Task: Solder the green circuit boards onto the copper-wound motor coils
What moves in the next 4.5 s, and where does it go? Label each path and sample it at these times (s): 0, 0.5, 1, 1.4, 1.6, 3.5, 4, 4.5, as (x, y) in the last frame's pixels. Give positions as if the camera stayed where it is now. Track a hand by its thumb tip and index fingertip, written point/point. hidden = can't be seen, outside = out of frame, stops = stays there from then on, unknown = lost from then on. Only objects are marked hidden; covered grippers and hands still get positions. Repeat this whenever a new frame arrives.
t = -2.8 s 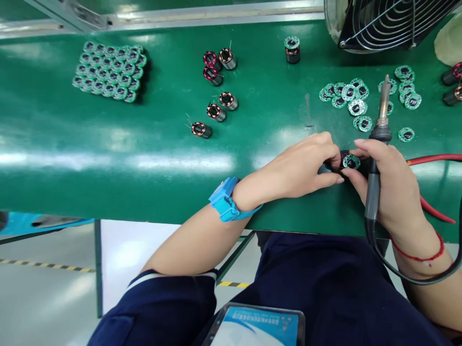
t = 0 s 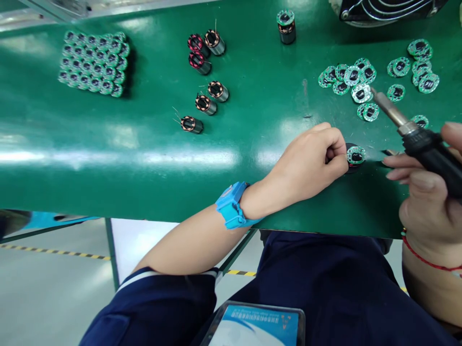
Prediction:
soldering iron: (422, 147) (394, 144) (416, 147) (415, 150) (419, 176) (413, 183) hidden hidden
right hand: (403, 179)/(460, 126) (360, 171)/(372, 132) (379, 167)/(397, 129) (402, 178)/(431, 139) outside/(450, 154) (452, 206)/(424, 174) unknown

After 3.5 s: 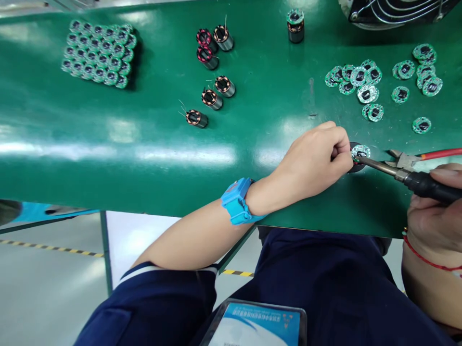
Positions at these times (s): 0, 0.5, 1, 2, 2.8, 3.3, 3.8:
soldering iron: (417, 182) hidden hidden (416, 148) (419, 160) (393, 152) (455, 149)
copper-wound motor coil: (356, 162) (356, 164) (356, 164) hidden hidden hidden outside
left hand: (339, 155)/(342, 166) (338, 154)/(342, 166) (340, 155)/(343, 165) (359, 164)/(366, 155) (375, 150)/(381, 141) (371, 148)/(377, 153) (294, 52)/(289, 52)

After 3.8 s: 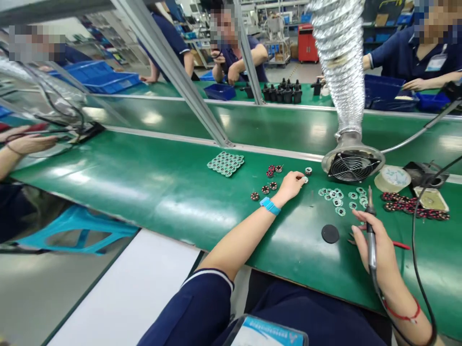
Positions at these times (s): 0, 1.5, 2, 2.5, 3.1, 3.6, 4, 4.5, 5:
soldering iron: (371, 234) hidden hidden (402, 229) (358, 229) (366, 239) (365, 235) (360, 234) (357, 235)
round green circuit board: (305, 179) (295, 142) stops
copper-wound motor coil: (302, 182) (295, 145) stops
copper-wound motor coil: (279, 169) (276, 169) (301, 189) stops
red-wound motor coil: (270, 174) (267, 175) (291, 192) stops
copper-wound motor coil: (274, 185) (274, 185) (274, 185) (288, 197) stops
copper-wound motor coil: (266, 189) (266, 189) (266, 189) (283, 195) (346, 231) (344, 239) (344, 236) stops
left hand: (306, 178)/(303, 177) (275, 167)/(273, 164) (268, 191)/(269, 181) (290, 199)/(287, 197) (344, 229)/(336, 230) (328, 205)/(321, 214) (341, 233)/(335, 239) (334, 219)/(327, 227) (313, 205)/(311, 210)

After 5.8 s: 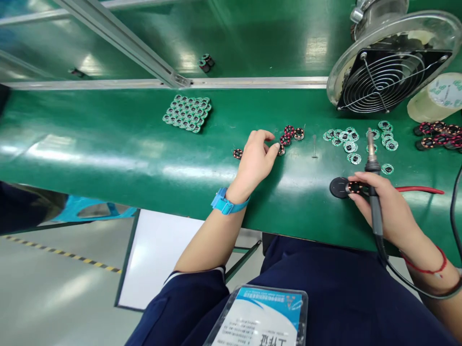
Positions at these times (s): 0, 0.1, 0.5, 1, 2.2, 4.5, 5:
soldering iron: (374, 188) (363, 188) (386, 183) (404, 178) (361, 186) hidden hidden
copper-wound motor coil: (354, 187) (347, 188) (342, 187) (342, 187) (333, 183) (338, 187) (338, 187)
round green circuit board: (355, 159) (355, 159) (355, 159) (362, 164) (342, 187) stops
left hand: (274, 147)/(274, 142) (278, 145)/(275, 137) (333, 157)/(337, 154) (361, 165)/(360, 164) (330, 189)/(339, 181) (330, 180)/(331, 185) (331, 180)/(331, 184)
right hand: (353, 197)/(354, 176) (345, 195)/(343, 180) (356, 194)/(370, 169) (372, 183)/(388, 161) (343, 195)/(341, 172) unknown

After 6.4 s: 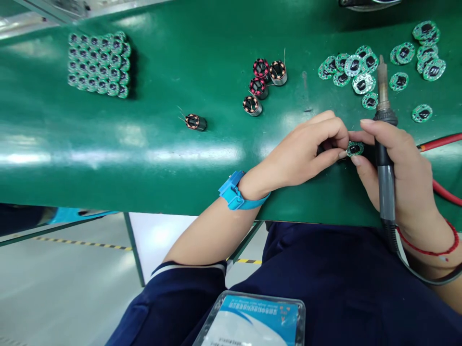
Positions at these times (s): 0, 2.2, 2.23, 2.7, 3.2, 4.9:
left hand: (339, 152)/(341, 155) (330, 146)/(334, 155) (331, 146)/(334, 154) (331, 147)/(332, 153) (333, 156)/(334, 162) (329, 153)/(333, 161)

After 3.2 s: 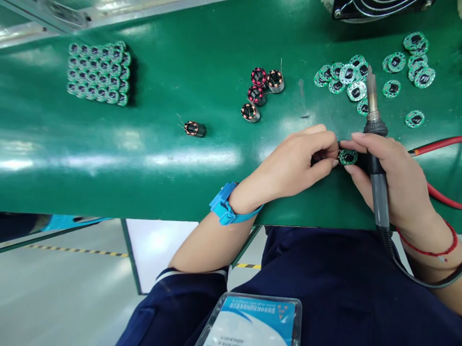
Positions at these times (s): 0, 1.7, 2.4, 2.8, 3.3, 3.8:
soldering iron: (375, 149) hidden (412, 144) (378, 144) (393, 147) (425, 143)
copper-wound motor coil: (336, 156) (343, 161) (343, 159) (338, 157) (341, 157) (334, 150)
round green circuit board: (347, 157) (348, 155) (348, 156) (348, 157) (358, 158) (376, 152)
left hand: (330, 161)/(331, 167) (326, 158)/(330, 165) (327, 158)/(331, 164) (326, 154)/(331, 159) (342, 170)/(356, 153) (359, 165)/(351, 152)

